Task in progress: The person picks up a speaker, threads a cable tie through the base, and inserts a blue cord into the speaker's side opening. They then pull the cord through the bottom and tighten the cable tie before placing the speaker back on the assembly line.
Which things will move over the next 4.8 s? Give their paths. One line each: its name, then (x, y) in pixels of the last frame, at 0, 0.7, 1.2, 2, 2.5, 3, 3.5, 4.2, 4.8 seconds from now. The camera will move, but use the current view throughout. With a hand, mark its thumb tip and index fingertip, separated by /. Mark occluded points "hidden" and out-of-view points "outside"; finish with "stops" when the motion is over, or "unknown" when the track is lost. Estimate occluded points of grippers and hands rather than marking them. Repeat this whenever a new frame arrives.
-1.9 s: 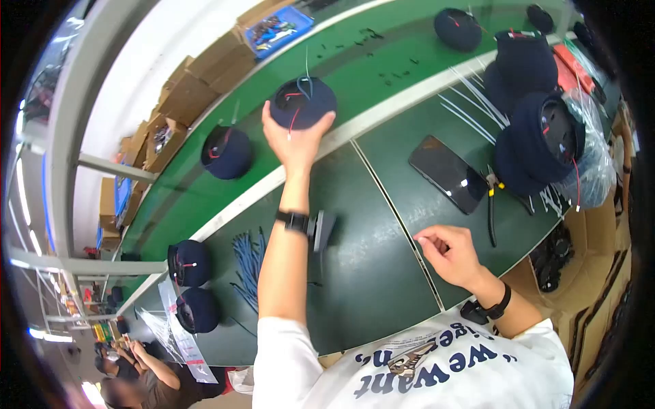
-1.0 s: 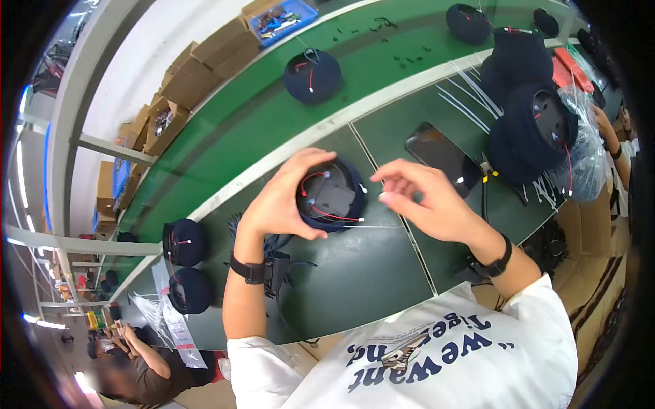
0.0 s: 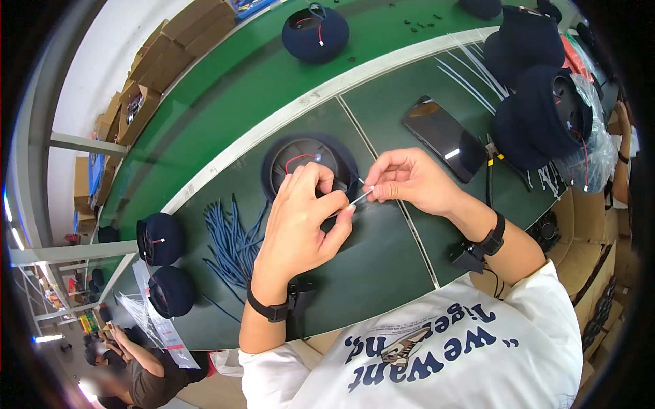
navy fabric-covered speaker: (309, 172) (309, 172) (309, 172) (314, 187) (311, 187) (324, 188) (327, 194) (337, 186) (336, 193)
white cable tie: (360, 198) (361, 190) (342, 236) stops
left hand: (347, 213)/(339, 210) (357, 204)/(362, 191) (339, 223)/(270, 150) (344, 247)/(302, 151) (350, 239)/(311, 154) (354, 242)/(323, 156) (327, 199)/(325, 160) (336, 208)/(325, 212) (342, 213)/(326, 184)
right hand: (373, 193)/(367, 184) (367, 197)/(365, 195) (415, 130)/(402, 112) (364, 225)/(335, 161) (349, 208)/(366, 194) (361, 187)/(374, 184) (356, 182)/(370, 176) (352, 199)/(357, 185) (369, 200)/(357, 184)

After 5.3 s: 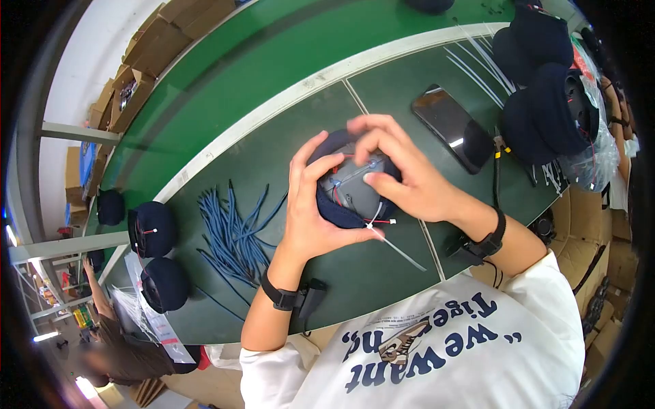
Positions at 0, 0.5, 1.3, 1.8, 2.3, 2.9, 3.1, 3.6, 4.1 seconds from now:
white cable tie: (389, 242) (389, 242) (399, 220) (400, 244) stops
blue cord: hidden hidden hidden hidden hidden hidden hidden (248, 233) (381, 162)
left hand: (378, 232)/(344, 156) (373, 231)/(332, 153) (380, 223)/(382, 215) (351, 201)/(324, 147) (358, 223)/(323, 153) (368, 239)/(318, 137) (327, 228)/(285, 154) (258, 213)/(250, 206) (324, 176)/(352, 162)
right hand: (368, 183)/(360, 162) (368, 187)/(349, 151) (410, 229)/(420, 222) (372, 166)/(380, 143) (380, 169)/(360, 141) (384, 233)/(354, 133) (383, 220)/(356, 126) (381, 218)/(352, 182) (465, 85)/(432, 48)

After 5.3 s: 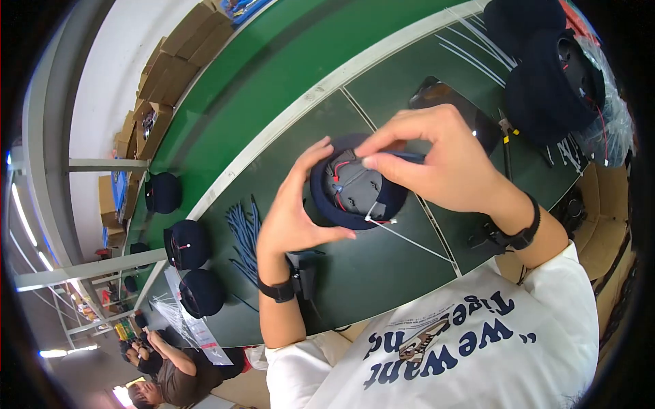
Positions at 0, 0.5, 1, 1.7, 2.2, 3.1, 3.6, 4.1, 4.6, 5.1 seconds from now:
navy fabric-covered speaker: (357, 182) (385, 186) (379, 190) (368, 186) (361, 184) (352, 185) (344, 177) (254, 82) (305, 34) (305, 34)
navy fabric-covered speaker: (163, 193) (163, 193) (163, 193) (163, 193) (163, 193) (163, 193) (163, 193) (163, 193) (163, 193) (185, 137)
white cable tie: (407, 240) (477, 184) (461, 174) (449, 163) (447, 156) (443, 150) (438, 143) (263, 35) hidden hidden
blue cord: (407, 156) (453, 218) (430, 210) (427, 202) (419, 200) (400, 205) (403, 203) (248, 68) hidden hidden
left hand: (356, 236)/(329, 148) (404, 219)/(378, 180) (391, 216)/(373, 206) (392, 205)/(370, 191) (394, 202)/(366, 191) (390, 199)/(357, 198) (391, 199)/(347, 184) (277, 74)/(227, 80) (221, 138)/(176, 145) (207, 130)/(166, 147)
right hand: (374, 163)/(367, 150) (428, 227)/(429, 219) (411, 229)/(409, 222) (412, 226)/(406, 211) (410, 226)/(403, 211) (406, 232)/(400, 211) (408, 224)/(393, 200) (425, 212)/(419, 203) (474, 182)/(471, 159) (469, 152)/(466, 131)

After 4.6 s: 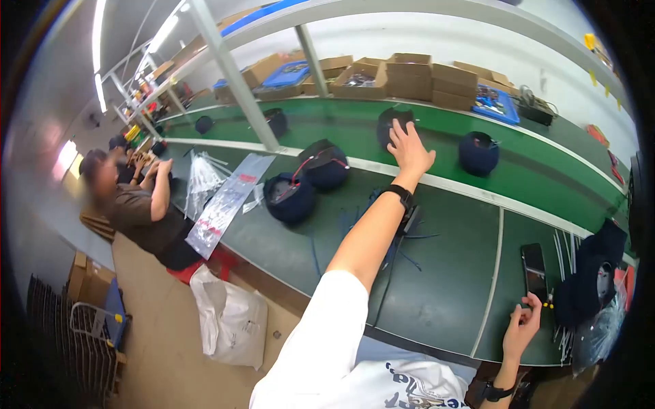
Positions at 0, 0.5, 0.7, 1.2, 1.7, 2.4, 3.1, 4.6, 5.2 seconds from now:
navy fabric-covered speaker: (395, 129) (408, 125) (430, 137) (493, 239) (487, 236) (502, 233) (504, 234) (504, 234) (504, 244)
white cable tie: hidden hidden hidden hidden hidden (542, 238) (527, 257) (533, 259) (528, 265)
left hand: (431, 155)/(409, 123) (424, 141)/(394, 114) (436, 156)/(413, 117) (462, 265)/(499, 209) (494, 259)/(497, 248) (493, 256)/(503, 231) (502, 265)/(507, 260) (501, 265)/(512, 259) (485, 279)/(500, 212)
right hand: (519, 308)/(528, 295) (525, 296)/(531, 285) (529, 264)/(530, 255) (530, 246)/(529, 238) (540, 250)/(535, 242) (523, 255)/(526, 242) (518, 273)/(520, 265) (530, 275)/(533, 273) (504, 278)/(519, 231)

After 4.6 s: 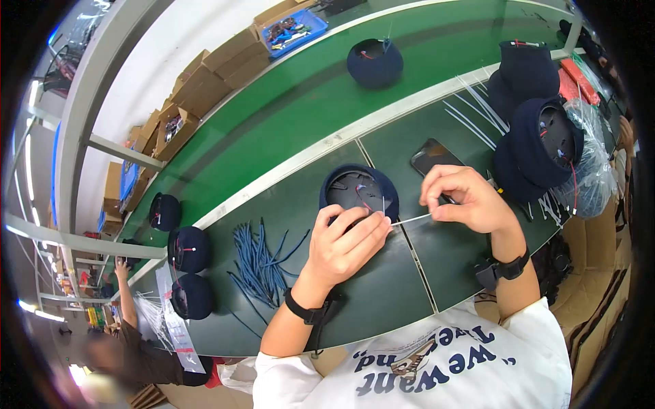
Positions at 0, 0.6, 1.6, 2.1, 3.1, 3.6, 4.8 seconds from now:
navy fabric-covered speaker: (359, 199) (370, 202) (373, 210) (377, 208) (372, 209) (366, 210) (366, 208)
white cable tie: (407, 221) (389, 257) (389, 257) (389, 257) (389, 257) (387, 251) (402, 243)
left hand: (383, 231)/(387, 222) (380, 251)/(338, 170) (368, 245)/(357, 182) (367, 226)/(358, 179) (369, 235)/(365, 205) (379, 257)/(382, 246) (373, 234)/(353, 193)
right hand: (430, 217)/(433, 211) (400, 237)/(384, 163) (393, 249)/(376, 172) (393, 228)/(382, 165) (386, 217)/(390, 202) (398, 254)/(402, 250) (379, 189)/(362, 168)

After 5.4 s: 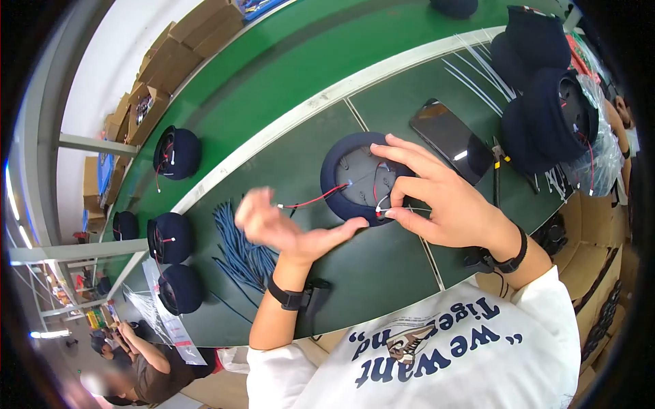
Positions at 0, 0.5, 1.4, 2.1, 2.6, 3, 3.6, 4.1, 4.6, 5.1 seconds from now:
navy fabric-covered speaker: (367, 180) (363, 180) (368, 175) (363, 176) (363, 176) (363, 176) (388, 200) stops
white cable tie: (403, 210) (408, 214) (413, 227) (413, 227) (413, 227) (413, 227) (413, 227) (468, 179) (465, 178) (463, 175)
blue cord: hidden hidden hidden (285, 221) (392, 179) (360, 201) (452, 214) (404, 232) (432, 235) (422, 229)
left hand: (361, 213)/(276, 202) (387, 221)/(390, 203) (377, 230)/(323, 136) (281, 231)/(275, 224) (340, 189)/(357, 183) (359, 199)/(345, 180) (386, 253)/(384, 166) (393, 222)/(394, 208) stops
right hand: (397, 213)/(407, 207) (404, 213)/(419, 210) (398, 211)/(378, 125) (404, 210)/(384, 190) (456, 107)/(430, 79) (370, 195)/(360, 188) (428, 217)/(431, 208) (417, 237)/(413, 229) (411, 232)/(414, 226) (407, 232)/(404, 222)

